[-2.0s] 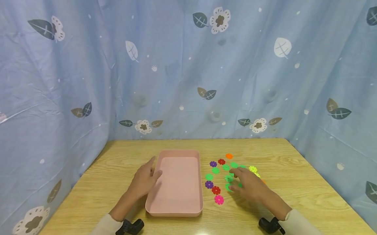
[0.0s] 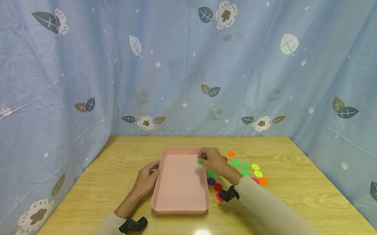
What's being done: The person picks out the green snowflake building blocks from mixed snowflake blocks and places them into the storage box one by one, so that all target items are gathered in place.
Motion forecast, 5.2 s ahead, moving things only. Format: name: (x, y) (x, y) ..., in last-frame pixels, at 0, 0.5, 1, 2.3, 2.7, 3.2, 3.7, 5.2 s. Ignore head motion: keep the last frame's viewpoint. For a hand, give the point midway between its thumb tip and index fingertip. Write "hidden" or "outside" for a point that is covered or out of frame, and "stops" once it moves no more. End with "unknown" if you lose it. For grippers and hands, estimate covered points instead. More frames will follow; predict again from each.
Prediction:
green snowflake block: (200, 162) (181, 155) (173, 158) (167, 165) stops
right hand: (200, 161) (182, 154) (173, 157) (171, 160) (175, 154) (193, 152) (208, 156) (214, 177)

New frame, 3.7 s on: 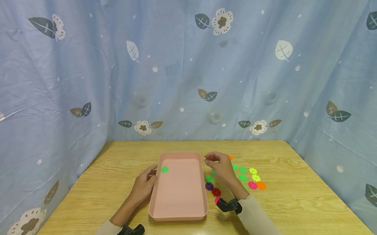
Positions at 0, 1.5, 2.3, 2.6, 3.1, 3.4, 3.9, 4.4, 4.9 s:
green snowflake block: (210, 179) (210, 178) (203, 168) (194, 166) (181, 165) (177, 165) (173, 169) stops
right hand: (206, 160) (212, 181) (204, 168) (196, 165) (182, 164) (178, 164) (175, 167) stops

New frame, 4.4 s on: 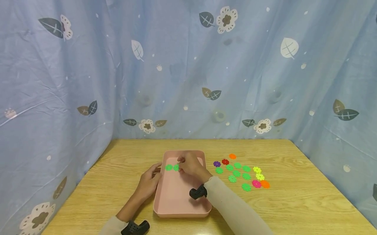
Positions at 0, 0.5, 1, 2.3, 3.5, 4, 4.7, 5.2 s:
green snowflake block: (220, 170) (220, 170) (220, 170) hidden (219, 171) (216, 165) (207, 153) (197, 153)
right hand: (179, 164) (178, 164) (178, 162) (207, 164) (220, 172) (218, 166) (209, 152) (198, 152)

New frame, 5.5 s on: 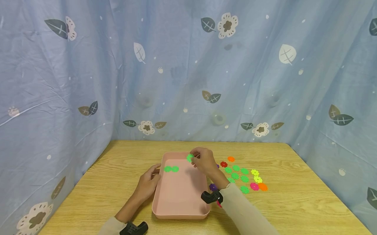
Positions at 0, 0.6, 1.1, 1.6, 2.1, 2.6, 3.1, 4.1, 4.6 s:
green snowflake block: (190, 158) (185, 168) stops
right hand: (191, 157) (187, 165) (187, 166) (185, 169) (186, 166) (194, 162) (206, 162) (228, 166) (229, 170)

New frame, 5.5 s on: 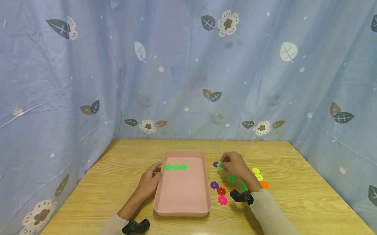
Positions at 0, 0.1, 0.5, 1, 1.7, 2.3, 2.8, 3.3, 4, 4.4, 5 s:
green snowflake block: (221, 166) (217, 164) (207, 160) (196, 162) (191, 167) stops
right hand: (222, 165) (219, 163) (209, 158) (197, 160) (194, 164) (194, 164) (195, 161) (208, 163) (226, 161) (236, 162) (237, 165)

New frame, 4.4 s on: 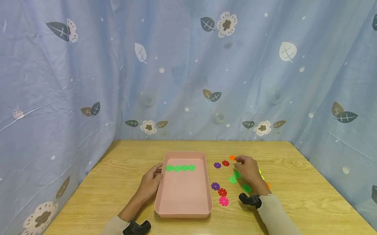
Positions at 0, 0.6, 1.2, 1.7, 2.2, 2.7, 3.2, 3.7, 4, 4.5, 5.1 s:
green snowflake block: hidden (238, 166) (235, 164) (223, 158) (207, 160) (199, 163) (201, 166) (199, 169) stops
right hand: (237, 163) (237, 166) (234, 165) (224, 157) (208, 159) (200, 161) (200, 163) (200, 162) (199, 161) (204, 160) (225, 167)

